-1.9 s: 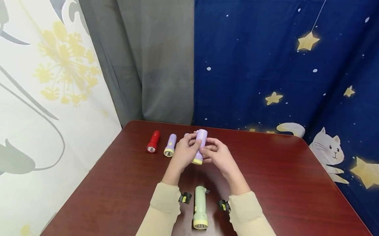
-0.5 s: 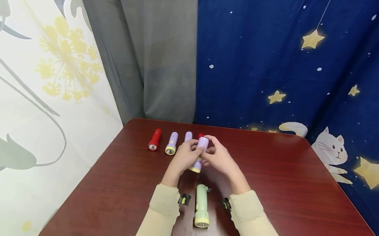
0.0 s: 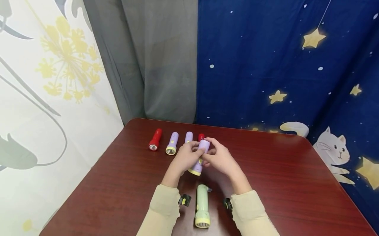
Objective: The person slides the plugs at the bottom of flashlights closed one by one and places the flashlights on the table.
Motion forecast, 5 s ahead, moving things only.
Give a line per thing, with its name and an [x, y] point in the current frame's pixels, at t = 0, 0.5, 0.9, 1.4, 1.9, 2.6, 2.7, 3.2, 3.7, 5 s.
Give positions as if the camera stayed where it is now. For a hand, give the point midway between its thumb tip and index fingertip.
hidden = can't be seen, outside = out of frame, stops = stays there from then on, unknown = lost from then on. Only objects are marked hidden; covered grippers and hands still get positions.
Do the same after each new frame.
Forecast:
purple flashlight with yellow rim: [200, 157] [200, 159] [201, 161] [202, 162] [201, 162] [201, 160] [201, 160] [200, 158] [197, 153] [214, 137]
left hand: [199, 146] [200, 148] [201, 149] [202, 150] [201, 150] [201, 148] [201, 148] [199, 146] [193, 142] [199, 184]
right hand: [199, 147] [199, 149] [200, 151] [201, 152] [201, 153] [201, 152] [201, 151] [200, 148] [195, 159] [211, 144]

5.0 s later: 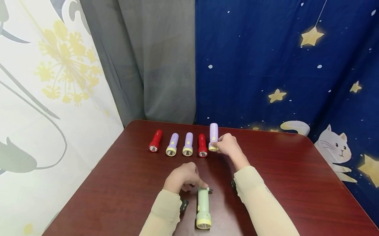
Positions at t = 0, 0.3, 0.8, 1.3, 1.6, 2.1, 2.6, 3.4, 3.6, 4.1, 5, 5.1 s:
purple flashlight with yellow rim: [214, 137] [214, 141] [218, 146] [218, 146] [218, 146] [219, 146] [217, 146] [219, 142] stops
light green flashlight: [203, 206] [203, 206] [203, 206] [203, 206] [203, 206] [203, 206] [203, 206] [205, 172] [203, 163] [205, 154] stops
left hand: [199, 184] [200, 187] [200, 177] [201, 176] [202, 183] [203, 188] [205, 191] [201, 156] [198, 146] [198, 139] [201, 145] [201, 146]
right hand: [211, 144] [213, 147] [217, 149] [217, 149] [218, 149] [217, 147] [213, 140] [207, 152] [203, 155] [198, 152] [199, 144] [198, 145]

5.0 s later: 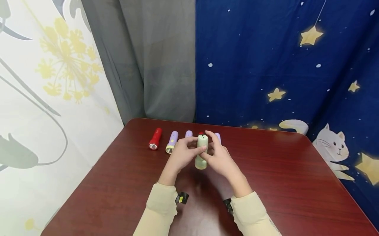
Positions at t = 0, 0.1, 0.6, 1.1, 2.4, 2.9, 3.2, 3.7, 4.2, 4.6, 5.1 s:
light green flashlight: [202, 152] [202, 152] [202, 155] [203, 156] [205, 158] [204, 157] [204, 158] [202, 157] [202, 155] [209, 149] [231, 137]
right hand: [199, 142] [198, 143] [197, 146] [198, 146] [201, 150] [200, 150] [201, 151] [199, 147] [197, 157] [206, 150] [229, 140]

